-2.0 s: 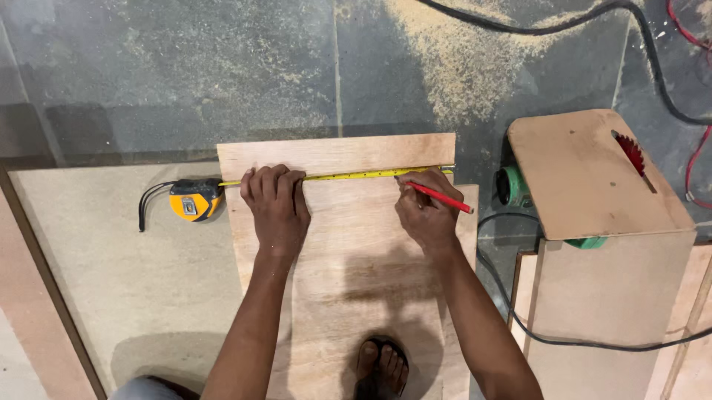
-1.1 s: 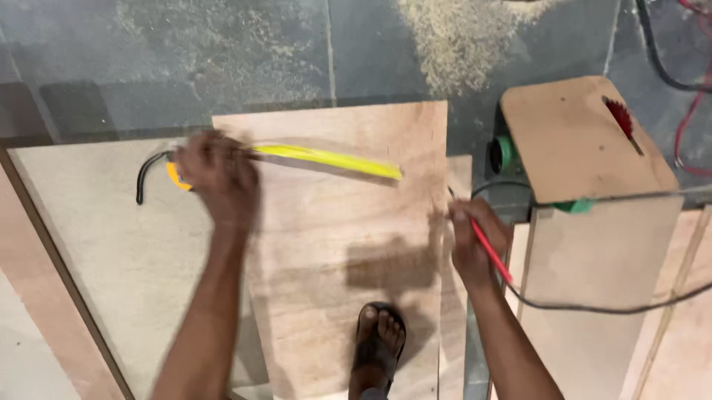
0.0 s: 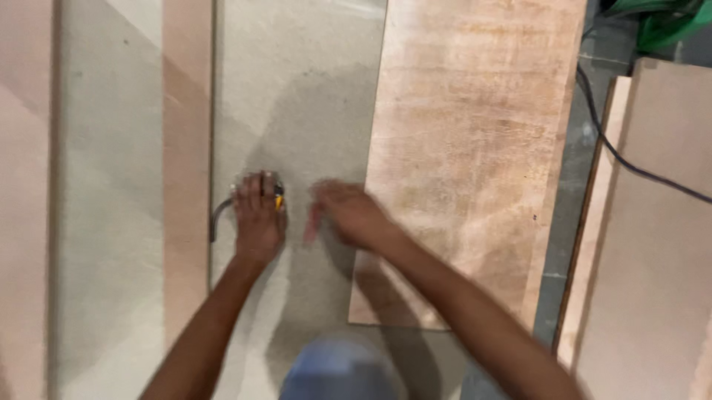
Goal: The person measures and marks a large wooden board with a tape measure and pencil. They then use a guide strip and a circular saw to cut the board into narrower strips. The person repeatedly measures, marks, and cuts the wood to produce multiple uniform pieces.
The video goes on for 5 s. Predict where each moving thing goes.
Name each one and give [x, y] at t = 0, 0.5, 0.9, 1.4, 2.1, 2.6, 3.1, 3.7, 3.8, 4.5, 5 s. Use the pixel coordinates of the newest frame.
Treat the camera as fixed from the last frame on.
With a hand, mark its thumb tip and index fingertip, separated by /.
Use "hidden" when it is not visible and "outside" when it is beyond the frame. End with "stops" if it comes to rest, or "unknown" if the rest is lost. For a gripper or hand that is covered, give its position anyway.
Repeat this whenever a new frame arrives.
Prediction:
yellow and black tape measure: [275, 197] [204, 96] stops
red pencil: [314, 218] [259, 97] stops
wide plywood board: [467, 133] [467, 133] [435, 80] [456, 28] [470, 84] stops
long brown guide strip: [187, 144] [187, 144] [187, 144] [187, 144] [187, 144] outside [307, 22] [485, 73] [472, 73] [453, 109] [451, 169]
left hand: [288, 212]/[272, 181] [296, 261]/[299, 219] [357, 227]/[329, 192] [341, 196]/[332, 175] [202, 177]/[139, 182] [265, 161]/[233, 166] [354, 168]/[356, 165] [419, 212]/[419, 219] [404, 217]/[406, 222] [405, 229]/[406, 234] [412, 241]/[395, 257]
right hand: [329, 213]/[308, 206] [485, 253]/[511, 230] [482, 194]/[478, 204] [500, 171]/[491, 186] [535, 169]/[555, 153] [358, 196]/[347, 178] [383, 239]/[397, 222] [441, 270]/[452, 266] [429, 274]/[439, 266] [433, 280]/[431, 273] [441, 300]/[437, 291]

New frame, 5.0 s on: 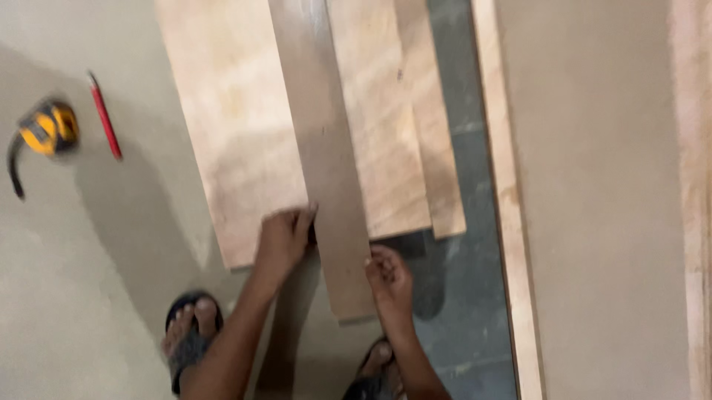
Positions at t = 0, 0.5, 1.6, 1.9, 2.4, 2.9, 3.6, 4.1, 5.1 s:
long brown guide strip: [317, 111] [341, 121] [340, 133] [340, 108] [312, 4] outside outside outside outside
left hand: [312, 206]/[306, 230] [330, 216]/[323, 193] [342, 232]/[331, 211] [343, 193]/[331, 171] [342, 105]/[332, 82] [330, 99]/[316, 74] outside outside outside
right hand: [367, 260]/[366, 251] [387, 261]/[389, 251] [394, 271]/[396, 257] [393, 262]/[398, 255] [394, 274]/[410, 276] [387, 242]/[402, 244] outside outside outside

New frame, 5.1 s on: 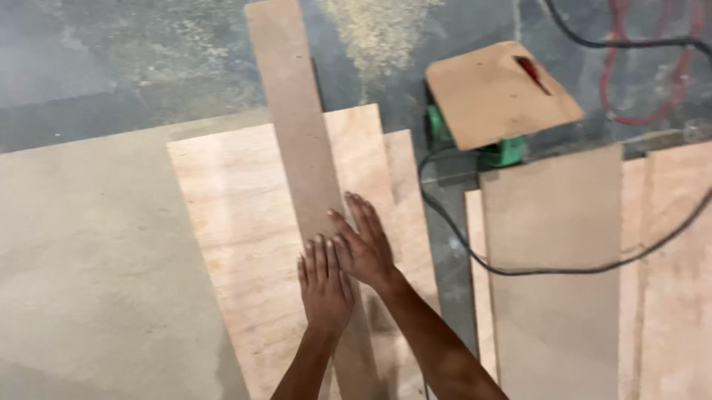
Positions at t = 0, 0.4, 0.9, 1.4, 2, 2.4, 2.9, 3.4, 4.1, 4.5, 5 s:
long brown guide strip: [325, 222] [307, 220] [313, 228] [325, 243] [340, 294] [347, 293] [344, 286] [344, 267] [345, 256] [343, 249] [342, 251]
green circular saw with wooden base: [495, 106] [495, 106] [510, 82] [496, 269] outside outside outside outside outside outside outside
left hand: [339, 264]/[325, 233] [336, 261]/[329, 235] [334, 261]/[327, 233] [342, 238]/[335, 209] [367, 333]/[364, 304] [369, 326]/[368, 299] [367, 323]/[365, 296] [367, 329]/[364, 302] [367, 321]/[366, 293] stops
right hand: [335, 232]/[330, 208] [491, 159]/[471, 152] [575, 84]/[555, 68] unknown

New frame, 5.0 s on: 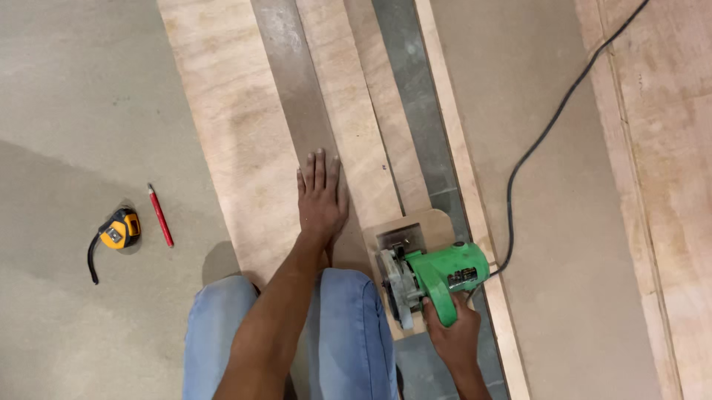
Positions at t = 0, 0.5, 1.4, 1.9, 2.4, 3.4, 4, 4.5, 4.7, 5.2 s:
long brown guide strip: [306, 117] [303, 108] [299, 102] [299, 101] [296, 99] [291, 108] [283, 96] [285, 93] stops
green circular saw with wooden base: [426, 278] [419, 253] [401, 204] [396, 182] [387, 157] [385, 161] [375, 128] [366, 79] [363, 59] [353, 32]
left hand: [343, 187]/[335, 157] [340, 182]/[333, 152] [337, 176]/[328, 146] [337, 174]/[328, 143] [335, 174]/[327, 141] [313, 110]/[300, 76] [305, 95]/[294, 57] [306, 89]/[294, 52] stops
right hand: [426, 300]/[429, 302] [418, 275]/[423, 277] [401, 220]/[407, 225] [394, 191]/[397, 200] [385, 160]/[389, 171] [381, 172]/[380, 171] [374, 139]/[375, 146] [363, 80]/[366, 91] [357, 56]/[361, 68] [351, 21]/[352, 33]

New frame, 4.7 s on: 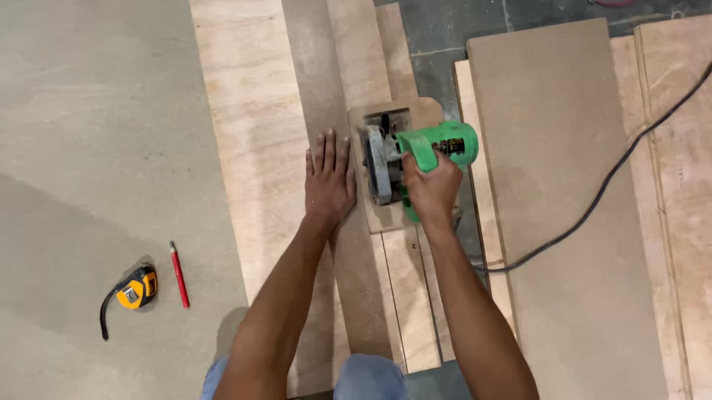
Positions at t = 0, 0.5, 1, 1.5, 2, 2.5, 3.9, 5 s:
long brown guide strip: [332, 169] [331, 169] [331, 165] [313, 172] [309, 160] [304, 163] [296, 151] [297, 156]
green circular saw with wooden base: [411, 156] [403, 130] [402, 111] [387, 139] [380, 119] [367, 81] [350, 36] outside
left hand: [351, 171]/[344, 137] [351, 169]/[344, 137] [350, 164]/[343, 132] [321, 132]/[314, 98] [316, 123]/[312, 87] [316, 130]/[311, 93] [295, 61]/[290, 26] [301, 93]/[297, 55]
right hand: [405, 153]/[407, 162] [403, 122]/[401, 131] [397, 96]/[395, 102] [383, 150]/[384, 155] [379, 150]/[380, 158] [371, 108]/[373, 120] [358, 72]/[360, 82] [351, 42]/[355, 55]

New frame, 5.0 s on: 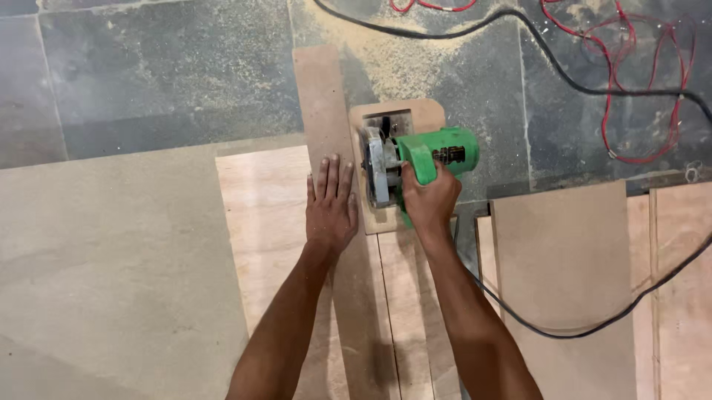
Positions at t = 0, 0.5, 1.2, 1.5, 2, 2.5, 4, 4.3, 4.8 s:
wide plywood board: [278, 283] [278, 283] [278, 283] [278, 283] [278, 283] [304, 297] outside stops
long brown guide strip: [347, 261] [344, 261] [345, 249] [348, 248] [341, 257] [354, 284] outside outside outside
green circular saw with wooden base: [409, 159] [400, 140] [413, 118] [488, 121] [548, 107] stops
narrow plywood strip: hidden [397, 283] [397, 283] [397, 283] [397, 283] [408, 281] outside outside outside
left hand: [351, 196]/[348, 162] [348, 200]/[345, 165] [347, 201]/[342, 169] [349, 200]/[345, 168] [341, 195]/[335, 160] [338, 173]/[333, 137] outside outside outside
right hand: [407, 163]/[410, 172] [401, 145]/[404, 154] [465, 120]/[456, 124] [528, 152]/[518, 145] [526, 180]/[526, 172] [424, 392]/[446, 365] outside outside outside

